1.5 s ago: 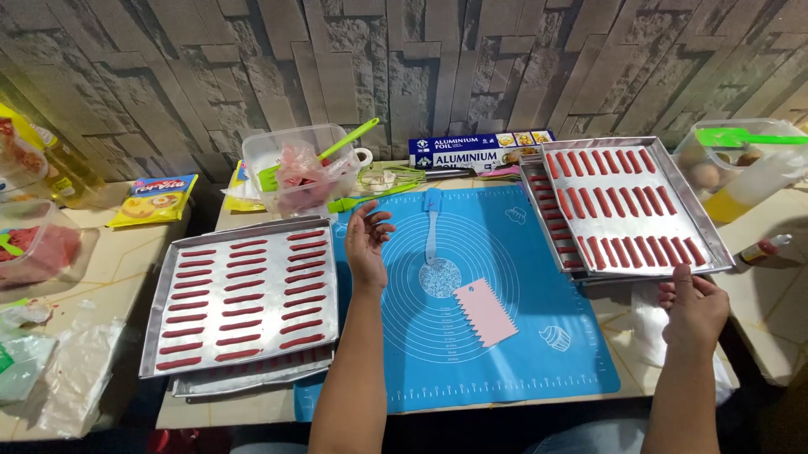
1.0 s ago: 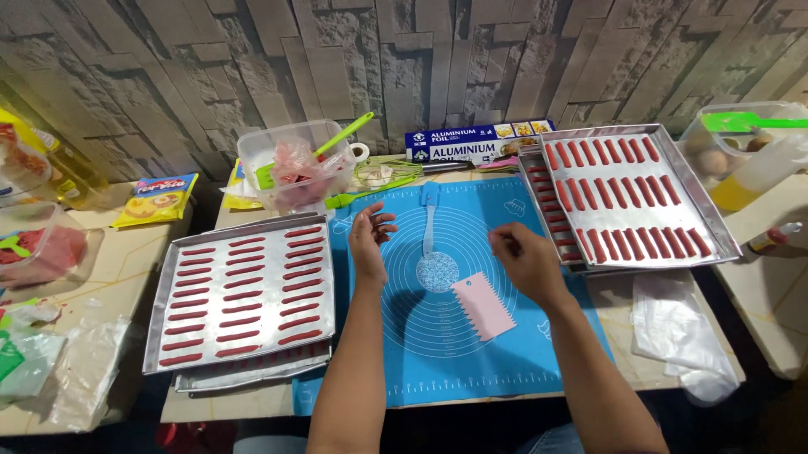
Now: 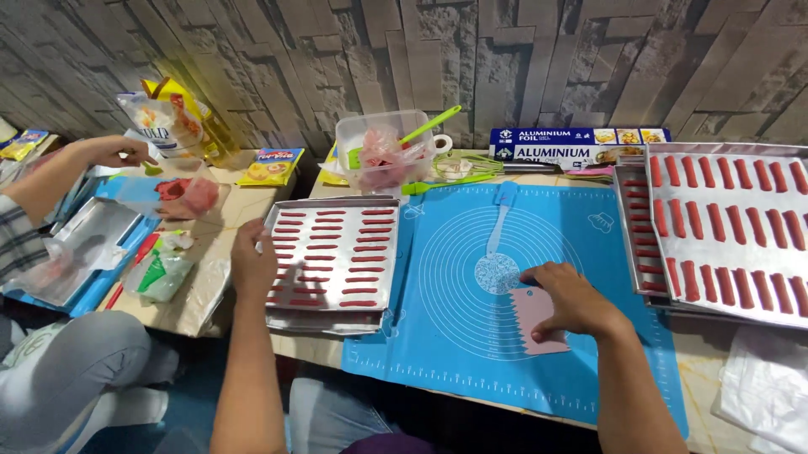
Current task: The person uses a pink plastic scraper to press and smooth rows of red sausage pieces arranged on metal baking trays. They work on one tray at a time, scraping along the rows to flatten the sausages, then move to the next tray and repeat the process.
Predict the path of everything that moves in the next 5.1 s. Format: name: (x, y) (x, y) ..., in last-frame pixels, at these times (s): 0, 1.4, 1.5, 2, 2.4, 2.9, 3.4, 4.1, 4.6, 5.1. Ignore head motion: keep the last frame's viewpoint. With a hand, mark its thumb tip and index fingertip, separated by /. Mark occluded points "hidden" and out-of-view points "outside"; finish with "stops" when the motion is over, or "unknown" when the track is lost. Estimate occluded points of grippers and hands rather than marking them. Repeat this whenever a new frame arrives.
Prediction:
pink serrated plastic scraper: (539, 320) (552, 265) (556, 258) (554, 253) (551, 229) (590, 176) (584, 180) (593, 170) (579, 174) (573, 178)
metal baking tray of red sausage strips: (324, 255) (445, 209) (477, 210) (503, 218) (502, 215) (497, 231) (502, 228) (503, 227) (496, 218) (493, 215)
left hand: (264, 231)/(261, 225) (363, 217)/(365, 206) (393, 216)/(392, 206) (436, 204)/(436, 204) (427, 185)/(432, 200) (416, 191)/(425, 191) (420, 195)/(421, 185) (419, 196)/(420, 184) (414, 194)/(415, 182) (412, 193)/(413, 182)
right hand: (532, 340)/(521, 280) (575, 236)/(562, 235) (580, 230)/(569, 229) (563, 238)/(571, 225) (562, 213)/(554, 221) (605, 162)/(605, 163) (585, 177)/(591, 172) (598, 163)/(601, 169) (586, 170)/(585, 168) (581, 173)/(583, 170)

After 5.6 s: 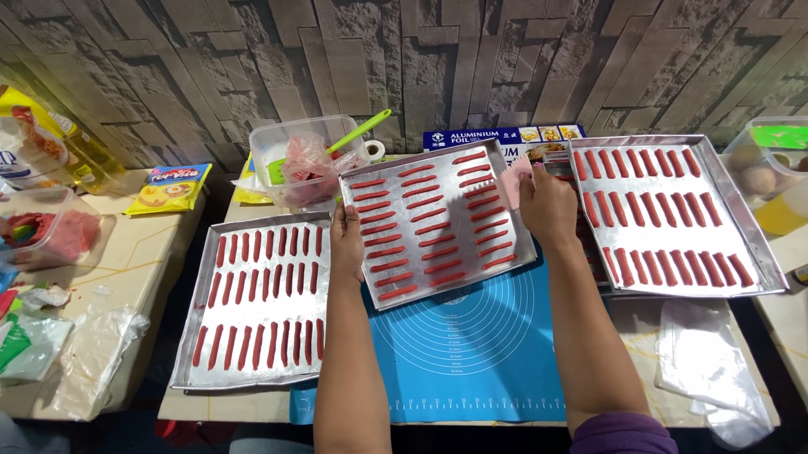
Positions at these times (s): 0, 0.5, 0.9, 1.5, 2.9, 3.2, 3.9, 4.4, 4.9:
pink serrated plastic scraper: (518, 182) (512, 195) (520, 199) (520, 206) (515, 225) (515, 221) (488, 234) (485, 222) (489, 210)
right hand: (524, 174)/(527, 173) (515, 191)/(518, 189) (527, 191)/(529, 187) (529, 198)/(531, 195) (515, 225)/(524, 209) (518, 217)/(526, 201) (485, 226)/(496, 207) (482, 218)/(494, 197) (487, 206)/(502, 182)

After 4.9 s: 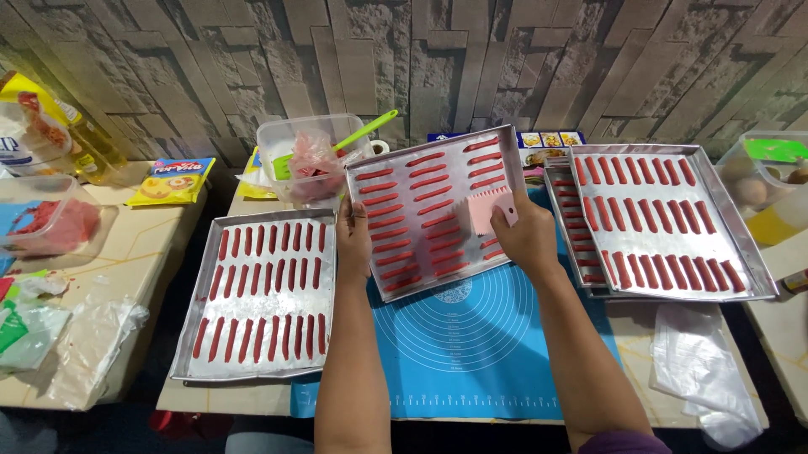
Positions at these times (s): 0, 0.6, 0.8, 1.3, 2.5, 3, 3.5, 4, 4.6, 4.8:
pink serrated plastic scraper: (492, 211) (485, 188) (494, 174) (502, 168) (480, 176) (475, 213) (477, 212) (467, 224) (464, 229) (473, 226)
metal baking tray of red sausage strips: (437, 213) (437, 213) (437, 212) (444, 210) (444, 212) (440, 209) (438, 209) (432, 208) (425, 205) (423, 205)
left hand: (357, 204)/(353, 188) (358, 206)/(354, 186) (359, 206)/(355, 186) (360, 210)/(357, 187) (363, 210)/(359, 190) (359, 208)/(353, 189) (359, 206)/(354, 187) (349, 204)/(347, 189) (340, 201)/(342, 193) (340, 200)/(341, 192)
right hand: (490, 206)/(505, 184) (485, 182)/(498, 163) (495, 171)/(510, 155) (504, 162)/(511, 158) (476, 181)/(488, 170) (469, 213)/(480, 204) (476, 213)/(488, 203) (463, 218)/(470, 210) (455, 229)/(464, 216) (464, 222)/(474, 209)

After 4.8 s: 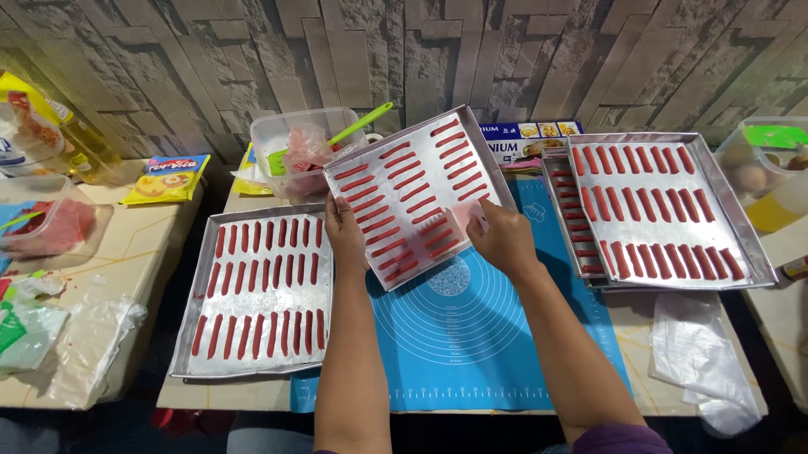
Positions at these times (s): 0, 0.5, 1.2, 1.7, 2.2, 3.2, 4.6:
pink serrated plastic scraper: (471, 218) (461, 223) (438, 235) (435, 232) (445, 215) (429, 163) (420, 209)
metal baking tray of red sausage strips: (420, 198) (420, 197) (421, 196) (433, 193) (440, 191) stops
left hand: (336, 195)/(338, 186) (335, 195)/(337, 187) (337, 195)/(341, 188) (353, 196)/(352, 180) (361, 200)/(359, 180) (361, 198)/(361, 174) (354, 204)/(361, 180)
right hand: (462, 215)/(472, 201) (454, 223)/(461, 205) (433, 231)/(443, 220) (433, 233)/(443, 219) (443, 216)/(453, 203) (431, 162)/(445, 148) (417, 215)/(428, 203)

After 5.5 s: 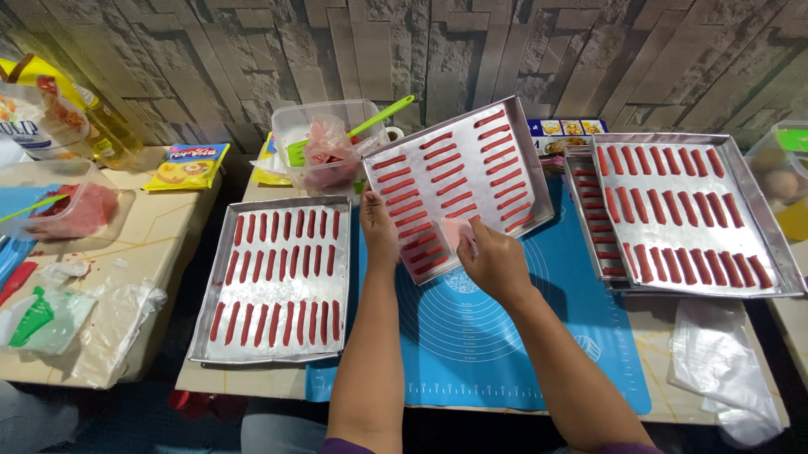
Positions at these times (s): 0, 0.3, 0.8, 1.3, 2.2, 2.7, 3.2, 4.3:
pink serrated plastic scraper: (456, 236) (451, 239) (448, 244) (422, 263) (415, 240) (413, 218) (400, 203) (521, 196)
right hand: (458, 237)/(468, 225) (451, 239)/(459, 226) (446, 245)/(453, 231) (421, 265)/(425, 249) (417, 243)/(425, 231) (412, 223)/(424, 208) (401, 209)/(413, 194) (526, 203)/(521, 193)

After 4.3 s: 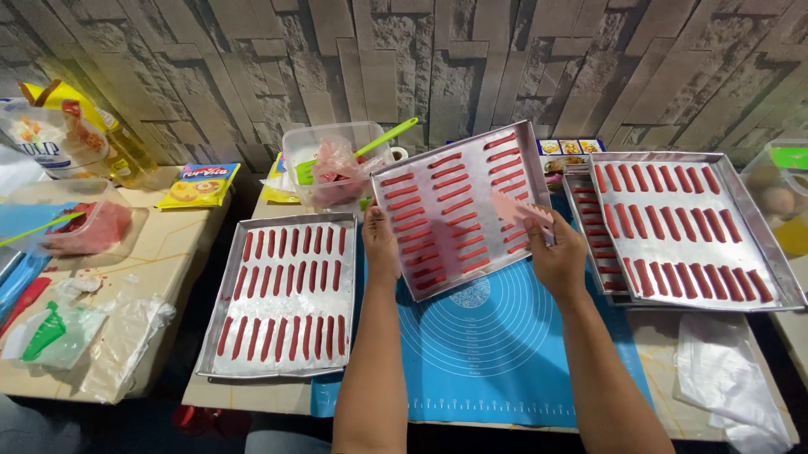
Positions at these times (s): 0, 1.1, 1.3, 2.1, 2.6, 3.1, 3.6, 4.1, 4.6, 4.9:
pink serrated plastic scraper: (523, 212) (549, 216) (553, 215) (556, 213) (562, 212) (534, 223) (521, 235) (523, 231) stops
right hand: (527, 219)/(522, 209) (556, 221)/(558, 216) (558, 219)/(561, 212) (564, 217)/(565, 211) (572, 216)/(575, 209) (560, 229)/(547, 222) (545, 239)/(529, 236) (551, 235)/(530, 233) stops

